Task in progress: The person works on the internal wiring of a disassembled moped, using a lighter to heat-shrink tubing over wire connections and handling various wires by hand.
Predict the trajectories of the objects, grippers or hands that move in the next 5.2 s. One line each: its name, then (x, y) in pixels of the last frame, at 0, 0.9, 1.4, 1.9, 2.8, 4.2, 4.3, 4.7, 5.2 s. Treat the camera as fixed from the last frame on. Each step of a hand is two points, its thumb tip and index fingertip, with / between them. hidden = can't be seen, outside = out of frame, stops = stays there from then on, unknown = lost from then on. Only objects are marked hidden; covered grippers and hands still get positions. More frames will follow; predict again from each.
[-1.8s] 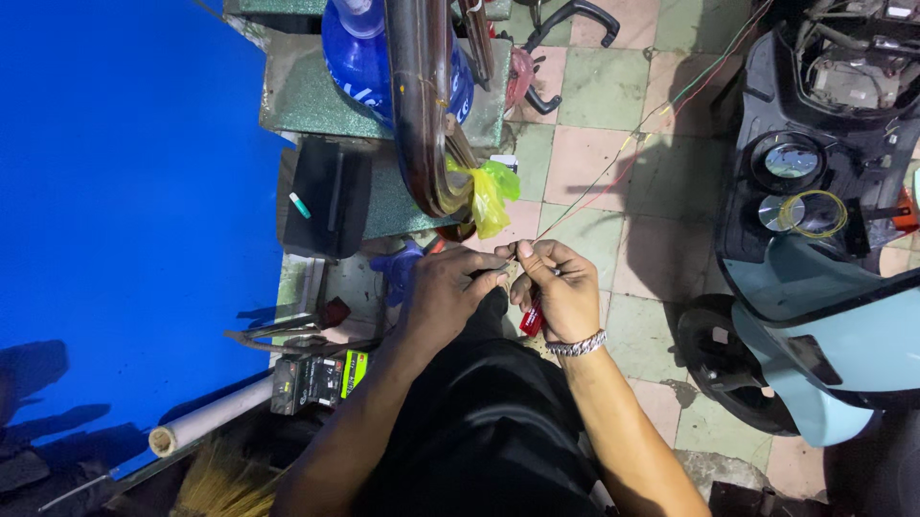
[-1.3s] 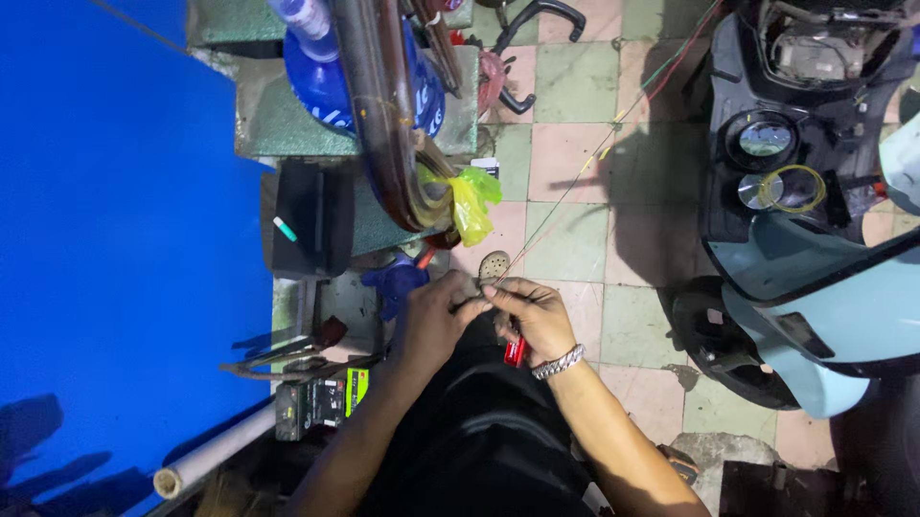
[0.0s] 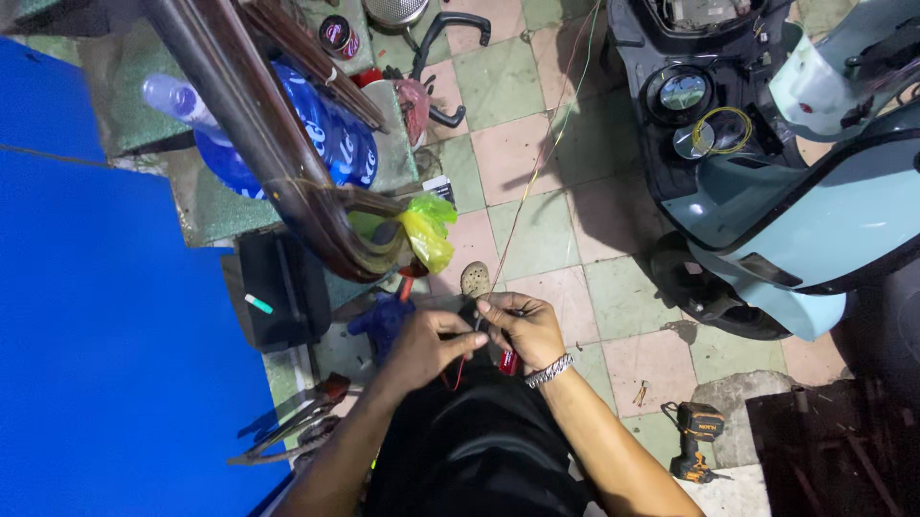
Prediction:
red lighter: (507, 360) (633, 191) (634, 180) (664, 133) (703, 85) (714, 4) outside outside outside
thin red and green wires: (526, 197) (615, 195) (609, 177) (646, 140) outside outside outside outside outside
left hand: (484, 341)/(474, 347) (552, 388)/(544, 380) (564, 380)/(554, 370) (565, 326)/(560, 322) (643, 83)/(628, 70) outside outside outside outside
right hand: (485, 305)/(483, 302) (632, 137)/(632, 146) (632, 117)/(620, 133) (674, 76)/(667, 81) (728, 32)/(718, 42) (706, 2)/(699, 8) outside outside outside

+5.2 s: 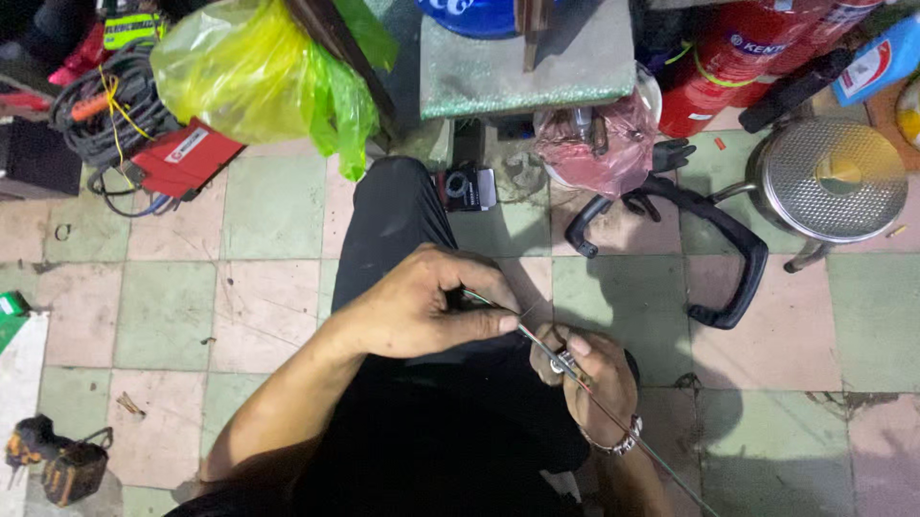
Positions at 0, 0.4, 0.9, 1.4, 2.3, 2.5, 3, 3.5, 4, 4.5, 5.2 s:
red lighter: (563, 363) (553, 333) (556, 329) (561, 328) (571, 350) (572, 353) (575, 359) (574, 353) (578, 315) (594, 364) outside
thin red and green wires: (604, 408) (601, 367) (608, 373) (615, 373) (617, 385) (616, 387) (613, 388) (613, 390) (597, 378) (703, 461) outside
left hand: (511, 330)/(514, 316) (507, 300)/(511, 292) (512, 301)/(518, 292) (515, 296)/(517, 291) (516, 305)/(520, 301) (517, 306)/(519, 303) (517, 309)/(519, 305) (514, 305)/(517, 302) (525, 301)/(532, 299) (563, 298)/(552, 303) outside
right hand: (576, 336)/(544, 356) (570, 307)/(537, 326) (568, 305)/(541, 321) (574, 305)/(547, 327) (587, 323)/(554, 341) (578, 332)/(563, 352) (584, 330)/(569, 358) (584, 327)/(561, 348) (595, 298)/(557, 305) (569, 318)/(576, 309) outside

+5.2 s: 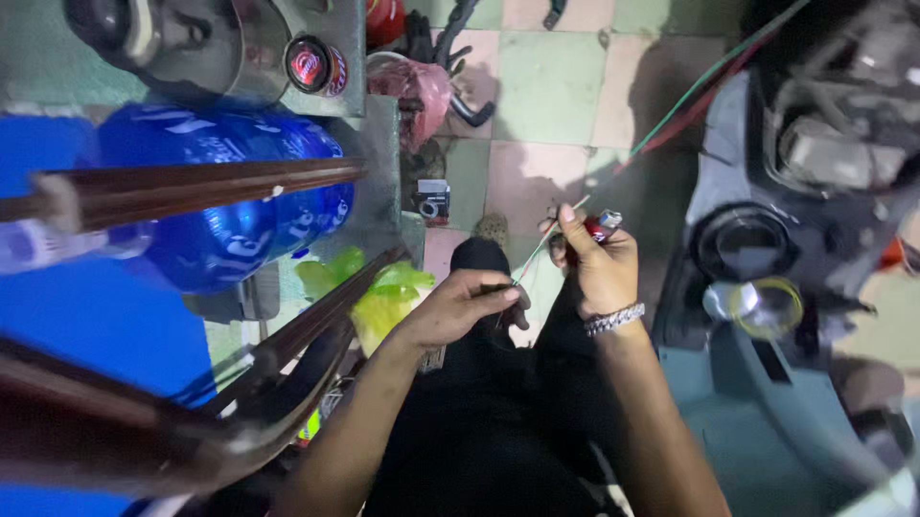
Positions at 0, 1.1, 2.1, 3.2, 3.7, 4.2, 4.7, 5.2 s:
red lighter: (597, 230) outside outside outside outside outside outside outside
thin red and green wires: (604, 182) (532, 426) outside outside outside outside outside outside
left hand: (515, 293)/(524, 310) (510, 485)/(527, 480) outside outside outside outside/(376, 507) outside (349, 516)/(358, 503)
right hand: (564, 209)/(554, 224) outside outside outside outside outside outside outside

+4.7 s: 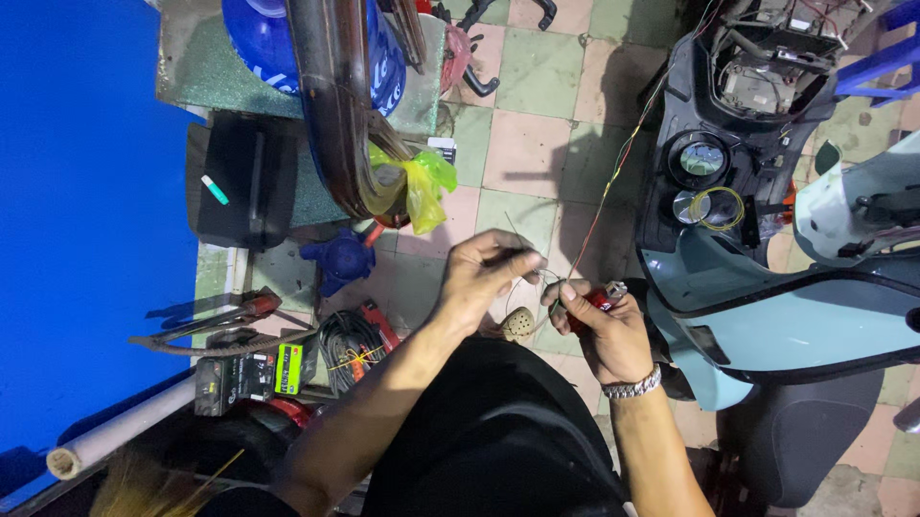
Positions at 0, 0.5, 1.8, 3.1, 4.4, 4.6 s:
red lighter: (598, 300) (637, 296) (692, 272) (668, 258) (674, 262) (679, 261)
thin red and green wires: (597, 215) (642, 239) (627, 240) (653, 211) (621, 242) (611, 239)
left hand: (530, 261)/(526, 250) (467, 239)/(470, 239) (393, 277)/(402, 287) (387, 247)/(388, 240) (382, 257)/(389, 243) (387, 257)/(396, 244)
right hand: (567, 291)/(556, 298) (625, 281)/(610, 280) (693, 232)/(679, 228) (641, 234)/(626, 231) (670, 225)/(657, 217) (670, 225)/(658, 218)

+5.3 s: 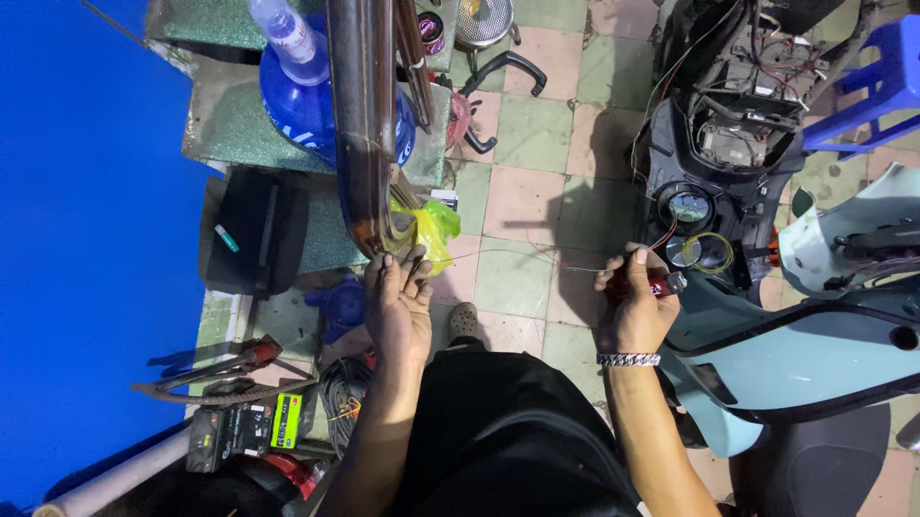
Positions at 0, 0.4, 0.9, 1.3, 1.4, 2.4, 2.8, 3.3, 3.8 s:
red lighter: (654, 284) (649, 285) (648, 281) (651, 283) (652, 285) (642, 284) (569, 278) stops
thin red and green wires: (663, 238) (660, 235) (658, 236) (660, 240) (663, 241) (642, 237) (552, 215) stops
left hand: (387, 265)/(391, 251) (403, 262)/(404, 254) (450, 264)/(450, 255) (451, 267)/(452, 260) (453, 266)/(453, 260) (480, 249)/(479, 242) (514, 256)/(514, 248) (497, 245)/(498, 238) (499, 247)/(498, 237)
right hand: (642, 250)/(631, 248) (634, 248)/(624, 245) (639, 249)/(626, 246) (648, 252)/(633, 247) (646, 252)/(631, 247) (621, 259)/(612, 256) (544, 272)/(534, 274) (539, 278)/(530, 282) (536, 278)/(528, 285)

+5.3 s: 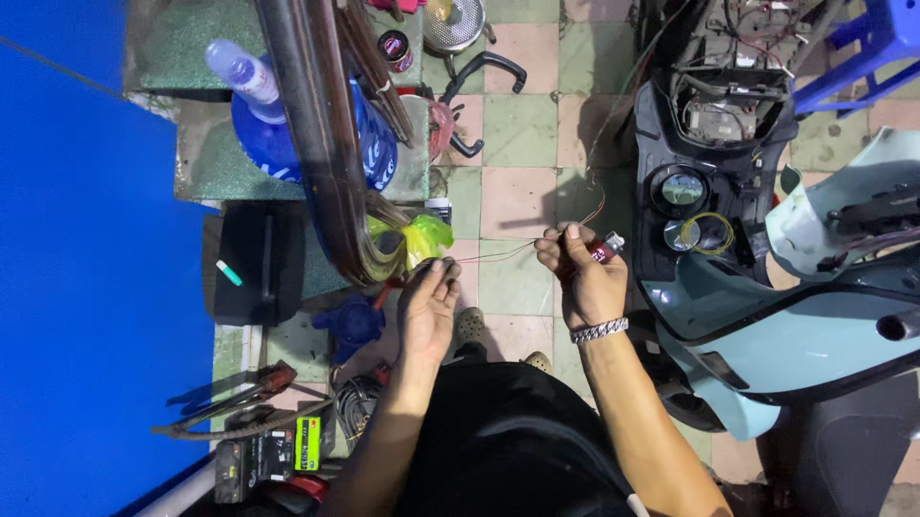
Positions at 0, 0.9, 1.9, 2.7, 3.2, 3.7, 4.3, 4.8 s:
red lighter: (601, 251) (591, 253) (530, 289) (534, 296) (536, 303) (529, 302) (506, 326) (502, 328)
thin red and green wires: (597, 210) (581, 210) (535, 226) (532, 232) (548, 224) (532, 241) stops
left hand: (435, 269)/(438, 261) (464, 253)/(465, 249) (491, 316)/(484, 318) (492, 327)/(490, 325) (489, 344)/(487, 348) (483, 339)/(487, 339) (482, 340)/(483, 344) (486, 343)/(489, 346)
right hand: (574, 229)/(563, 231) (565, 233)/(553, 235) (505, 275)/(497, 278) (503, 297)/(495, 292) (506, 301)/(501, 299) (516, 295)/(507, 300) (511, 308)/(497, 325) (515, 311)/(496, 320)

